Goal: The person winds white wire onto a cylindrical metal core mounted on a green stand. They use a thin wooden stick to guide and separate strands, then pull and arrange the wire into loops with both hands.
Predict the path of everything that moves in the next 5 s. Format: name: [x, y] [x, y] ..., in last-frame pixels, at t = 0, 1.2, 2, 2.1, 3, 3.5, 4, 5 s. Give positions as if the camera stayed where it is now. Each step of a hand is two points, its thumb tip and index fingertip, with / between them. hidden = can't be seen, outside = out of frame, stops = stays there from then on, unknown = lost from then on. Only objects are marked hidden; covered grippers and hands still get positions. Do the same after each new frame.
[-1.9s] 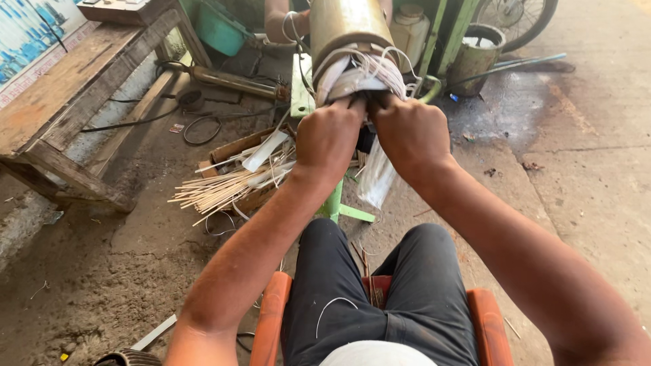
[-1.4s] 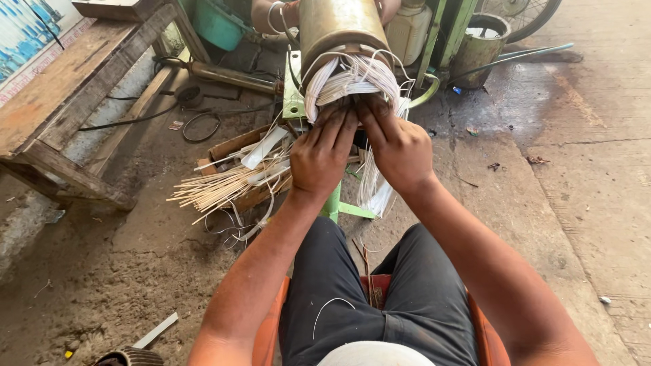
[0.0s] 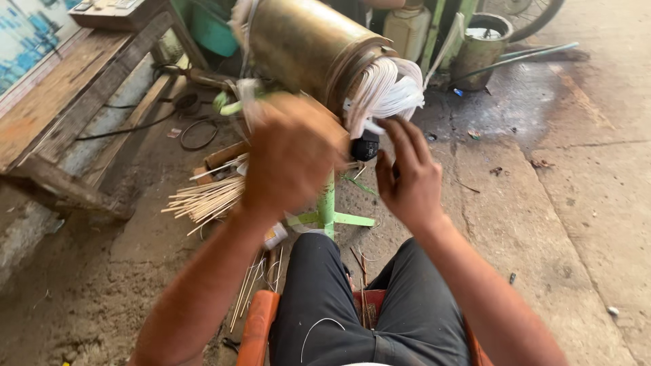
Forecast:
cylindrical metal motor core with white windings: [320, 53] [311, 68] [320, 66] [324, 71] [310, 83] [313, 81] [312, 80] [301, 68]
left hand: [329, 131]/[322, 123] [318, 162]/[315, 156] [305, 166]/[322, 118] [301, 167]/[320, 122] [297, 161]/[319, 126] [310, 146]/[321, 135] [309, 193]/[315, 180] [252, 129]/[225, 93]
right hand: [382, 151]/[384, 122] [331, 165]/[328, 133] [329, 145]/[334, 117] [331, 147]/[337, 121] [319, 181]/[336, 131] [336, 155]/[334, 141] [337, 173]/[340, 142] [442, 175]/[428, 144]

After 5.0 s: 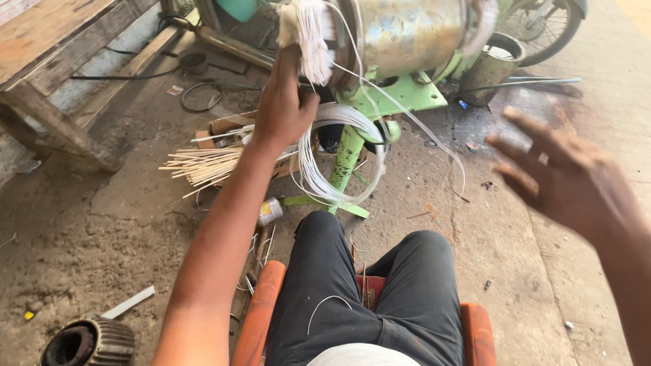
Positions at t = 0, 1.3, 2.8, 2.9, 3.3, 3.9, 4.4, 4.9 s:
cylindrical metal motor core with white windings: [392, 36] [388, 48] [409, 66] stops
thin wooden stick: hidden hidden hidden [377, 245] [404, 283] [415, 262] [489, 251] [443, 198]
thin wooden stick: hidden hidden hidden hidden [400, 269] [353, 234] [388, 234] [441, 171]
left hand: [312, 91]/[301, 46] [372, 117]/[384, 110] [373, 240]/[373, 224] [381, 257]/[377, 234] [378, 274]/[378, 272] [364, 258]/[367, 254] [373, 211]/[365, 209] [417, 147]/[401, 149]
right hand: [500, 173]/[493, 140] [408, 113]/[405, 115] [369, 262]/[373, 257] [391, 252]/[398, 249] [434, 273]/[444, 265] [477, 271]/[486, 265] [508, 273]/[521, 280] [499, 237]/[518, 240]

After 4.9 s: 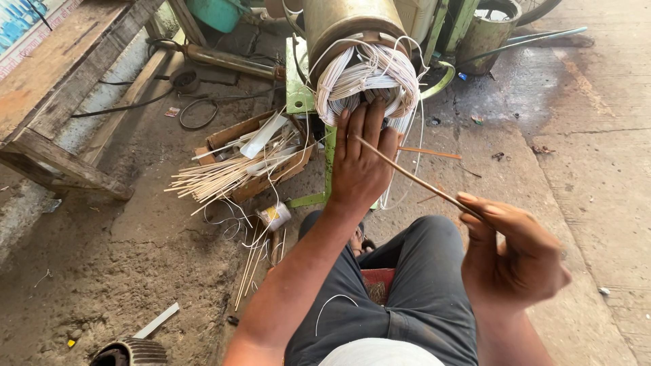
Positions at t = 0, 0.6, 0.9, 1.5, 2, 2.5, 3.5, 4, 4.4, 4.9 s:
thin wooden stick: [419, 180] [419, 163] [400, 145] [389, 130] [388, 132] [385, 123] [401, 82] [390, 81] hidden hidden
thin wooden stick: [425, 153] [427, 144] [427, 140] [427, 135] [428, 138] [432, 136] [426, 103] hidden hidden hidden
left hand: [398, 133]/[383, 137] [399, 129]/[386, 118] [399, 127]/[384, 125] [398, 123]/[384, 118] [401, 122]/[386, 120] [397, 122]/[387, 114] [407, 116]/[399, 122] [412, 108]/[403, 109] [415, 104]/[416, 98] [399, 119]/[390, 97]
right hand: [477, 210]/[496, 210] [455, 203]/[474, 209] [429, 185]/[443, 190] [413, 161]/[425, 168] [411, 165]/[424, 173] [404, 146]/[417, 153] [439, 99]/[434, 106] [414, 99]/[416, 108] [402, 103]/[405, 106] [404, 81]/[393, 77]

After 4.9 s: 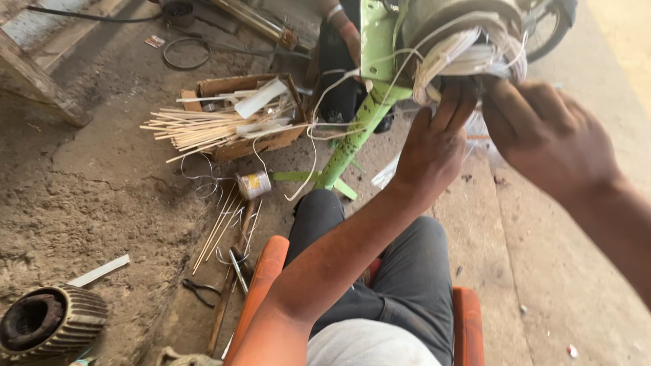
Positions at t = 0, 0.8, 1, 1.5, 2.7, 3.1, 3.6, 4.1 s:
thin wooden stick: hidden hidden hidden hidden [495, 151] [487, 147] [508, 162] [445, 106]
left hand: [455, 132]/[453, 106] [454, 142]/[446, 128] [453, 143]/[452, 112] [448, 142]/[443, 115] [463, 156]/[434, 161] [460, 159]/[434, 158] [461, 162]/[438, 140] [420, 132]/[422, 107]
right hand: [504, 96]/[494, 88] [478, 90]/[487, 100] [484, 123]/[486, 101] [480, 140]/[481, 84] [548, 148]/[554, 124] [485, 157]/[497, 135] [537, 195]/[551, 198] [447, 119]/[455, 119]

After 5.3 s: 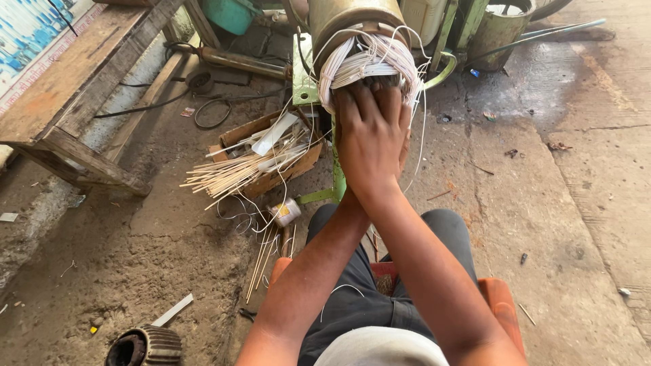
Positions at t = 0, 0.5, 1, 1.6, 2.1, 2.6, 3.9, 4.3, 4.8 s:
cylindrical metal motor core with white windings: [361, 37] [361, 37] [361, 37] [343, 35] [347, 29] [355, 31] [364, 40] outside outside
left hand: [383, 126]/[378, 104] [391, 126]/[382, 103] [379, 169]/[382, 137] [347, 122]/[350, 109] [344, 130]/[343, 108] [248, 21]/[259, 26] [304, 32]/[313, 15] [290, 5]/outside [396, 78]/[382, 33]
right hand: [346, 110]/[349, 94] [349, 125]/[339, 98] [340, 141]/[327, 103] [367, 113]/[362, 108] [354, 121]/[360, 96] [372, 121]/[369, 107] [377, 125]/[402, 114] [373, 103]/[405, 87] [474, 174]/[494, 160]

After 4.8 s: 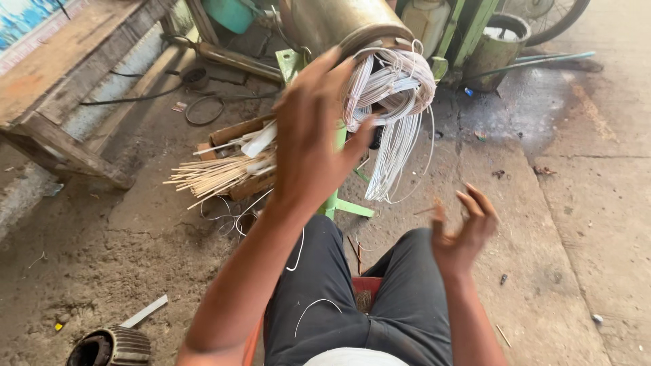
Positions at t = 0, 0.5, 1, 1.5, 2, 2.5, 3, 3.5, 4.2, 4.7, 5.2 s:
cylindrical metal motor core with white windings: [361, 41] [355, 61] [337, 67] stops
loose coil of white wire: [395, 153] [395, 153] [395, 153] [395, 153] [395, 153] [388, 167] [449, 169] [395, 279] [324, 290] [290, 308] [281, 337]
left hand: [354, 118]/[337, 76] [335, 85]/[364, 42] [382, 181]/[377, 143] [358, 160]/[348, 132] [368, 168]/[355, 141] [419, 147]/[411, 140] [436, 150]/[451, 157] [372, 272]/[371, 243] [205, 321]/[253, 302] outside/[240, 351] outside
right hand: [442, 210]/[462, 199] [477, 252]/[492, 244] [482, 253]/[493, 250] [463, 248]/[470, 246] [469, 247]/[475, 245] [467, 248]/[471, 247] [471, 250]/[475, 246] [473, 271]/[448, 273] [447, 271]/[427, 270] [265, 344]/[243, 314] [227, 358]/[203, 344]

